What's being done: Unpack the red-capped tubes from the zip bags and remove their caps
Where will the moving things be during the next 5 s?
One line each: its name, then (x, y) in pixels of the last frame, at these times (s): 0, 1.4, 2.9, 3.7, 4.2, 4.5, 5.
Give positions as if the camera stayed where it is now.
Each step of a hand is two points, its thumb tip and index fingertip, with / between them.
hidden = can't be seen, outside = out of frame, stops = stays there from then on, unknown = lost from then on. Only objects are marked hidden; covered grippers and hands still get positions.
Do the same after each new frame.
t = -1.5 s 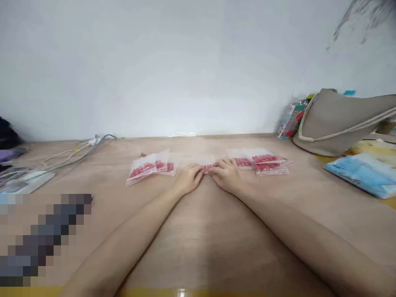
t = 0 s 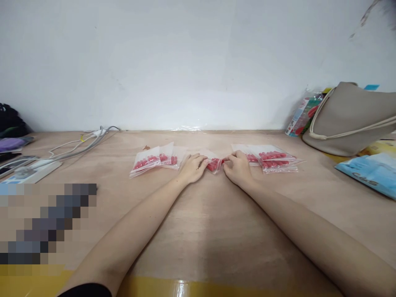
clear zip bag: (205, 160) (206, 166) (200, 158) (206, 157) (206, 155) (202, 160) (207, 171)
red-capped clear tubes: hidden (219, 168) (226, 162) (231, 158) (230, 163) (231, 160) (231, 157)
red-capped clear tubes: hidden hidden (203, 161) (209, 158) (210, 155) (206, 164) (211, 174)
left hand: (208, 160)/(209, 161) (208, 173)/(211, 158) (200, 165)/(196, 159) (209, 162)/(204, 157) (210, 159)/(203, 156) (204, 167)/(199, 162) (207, 177)/(206, 166)
right hand: (226, 163)/(223, 161) (217, 175)/(219, 170) (232, 161)/(229, 161) (232, 162)/(229, 160) (228, 169)/(225, 164) (225, 162)/(224, 161) (217, 174)/(214, 172)

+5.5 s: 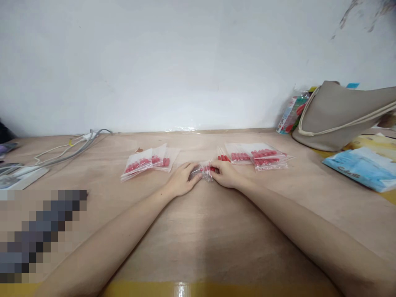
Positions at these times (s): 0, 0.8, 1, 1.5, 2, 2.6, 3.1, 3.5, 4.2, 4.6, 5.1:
clear zip bag: (200, 172) (199, 166) (199, 165) (197, 163) (197, 164) (194, 181) (191, 166) (183, 161) stops
clear zip bag: (264, 152) (264, 152) (264, 152) (264, 152) (264, 152) (264, 152) (264, 152) (260, 154) (209, 169) (209, 181) (211, 186)
red-capped clear tubes: (212, 171) (240, 143) (243, 146) (229, 157) stops
left hand: (202, 175)/(202, 165) (202, 177)/(204, 168) (202, 171)/(201, 162) (201, 174)/(203, 163) (201, 173)/(202, 163) (200, 171)/(201, 167) (197, 162)/(194, 155) (186, 158)/(185, 153) (195, 150)/(195, 146) (210, 191)/(212, 172) (215, 179)/(223, 177)
right hand: (209, 172)/(205, 174) (240, 141)/(242, 141) (239, 148)/(239, 144) (229, 161)/(226, 159) (225, 161)/(226, 158) (206, 181)/(205, 172) (219, 163)/(218, 163) (260, 159)/(256, 154) (216, 160)/(218, 161) (220, 179)/(218, 172) (214, 183)/(222, 170)

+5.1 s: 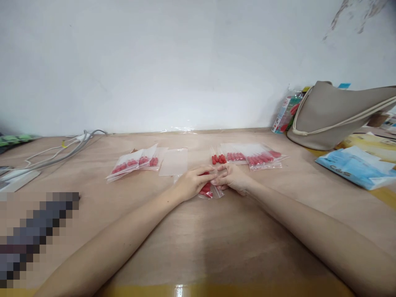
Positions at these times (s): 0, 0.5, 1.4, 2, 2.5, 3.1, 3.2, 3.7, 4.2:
red-capped clear tubes: hidden hidden hidden hidden hidden (211, 178) (212, 178) (220, 172) (245, 137)
left hand: (210, 179)/(218, 178) (207, 178)/(211, 180) (201, 174)/(208, 174) (202, 190)/(201, 174) (204, 191)/(206, 175) (203, 188)/(204, 175) stops
right hand: (209, 184)/(218, 171) (214, 183)/(210, 179) (221, 184)/(216, 187) (211, 184)/(208, 180) (215, 196)/(208, 187) (213, 187)/(206, 177) (211, 187)/(206, 179) (224, 170)/(222, 167) (250, 135)/(252, 133)

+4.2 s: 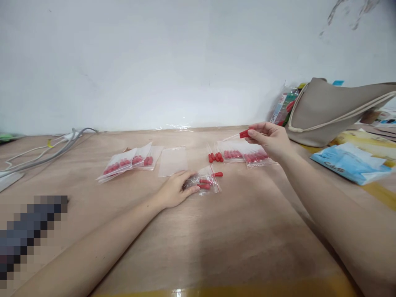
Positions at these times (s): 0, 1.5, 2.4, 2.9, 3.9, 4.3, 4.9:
red-capped clear tubes: (242, 134) (215, 154) (215, 154) (215, 154) hidden hidden hidden
red-capped clear tubes: (205, 184) (204, 183) (211, 179) (232, 160) (204, 157) stops
right hand: (247, 132)/(249, 130) (208, 185)/(204, 183) (211, 186)/(206, 180) (236, 156)/(235, 154) (201, 160)/(203, 158) (206, 160)/(204, 154) (215, 190)/(211, 185)

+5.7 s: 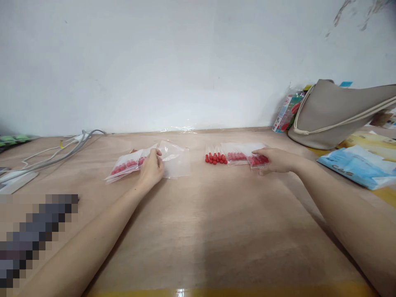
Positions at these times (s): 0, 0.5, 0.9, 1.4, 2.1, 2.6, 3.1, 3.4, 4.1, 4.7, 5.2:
clear zip bag: (169, 153) (167, 163) stops
clear zip bag: (258, 158) (263, 144) (211, 164) (204, 188) (209, 187) (202, 195) (201, 196) (202, 195) stops
left hand: (162, 160)/(164, 155) (186, 175)/(187, 166) (173, 162)/(175, 154) (205, 199)/(213, 179) (208, 198)/(207, 182) (206, 183)/(215, 180) (207, 185)/(212, 185) (206, 184)/(212, 184) (205, 184)/(207, 183) stops
right hand: (259, 172)/(252, 153) (269, 143)/(264, 141) (231, 169)/(221, 166) (224, 177)/(220, 173) (219, 186)/(215, 174) (208, 189)/(214, 175) (210, 188)/(211, 175) (210, 187)/(212, 175) (212, 186)/(213, 175) (208, 185)/(215, 189) (214, 188)/(208, 187)

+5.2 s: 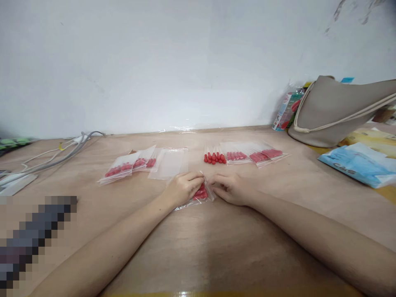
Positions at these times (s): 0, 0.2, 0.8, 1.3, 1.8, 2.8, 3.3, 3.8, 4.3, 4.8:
clear zip bag: (197, 194) (197, 194) (197, 192) (202, 189) (202, 185) (204, 185) stops
red-capped clear tubes: hidden hidden hidden hidden (209, 180) (217, 175) (230, 168) (211, 154) (200, 157) (201, 158)
left hand: (201, 183)/(205, 182) (201, 182)/(206, 181) (202, 183)/(206, 183) (200, 187)/(203, 173) (202, 196)/(204, 175) stops
right hand: (213, 188)/(207, 188) (212, 188)/(208, 192) (213, 184)/(210, 187) (212, 180)/(206, 179) (209, 190)/(208, 179) (217, 181)/(214, 172) (235, 164)/(233, 159) (211, 143)/(203, 140) (199, 164)/(195, 163) (220, 184)/(215, 182)

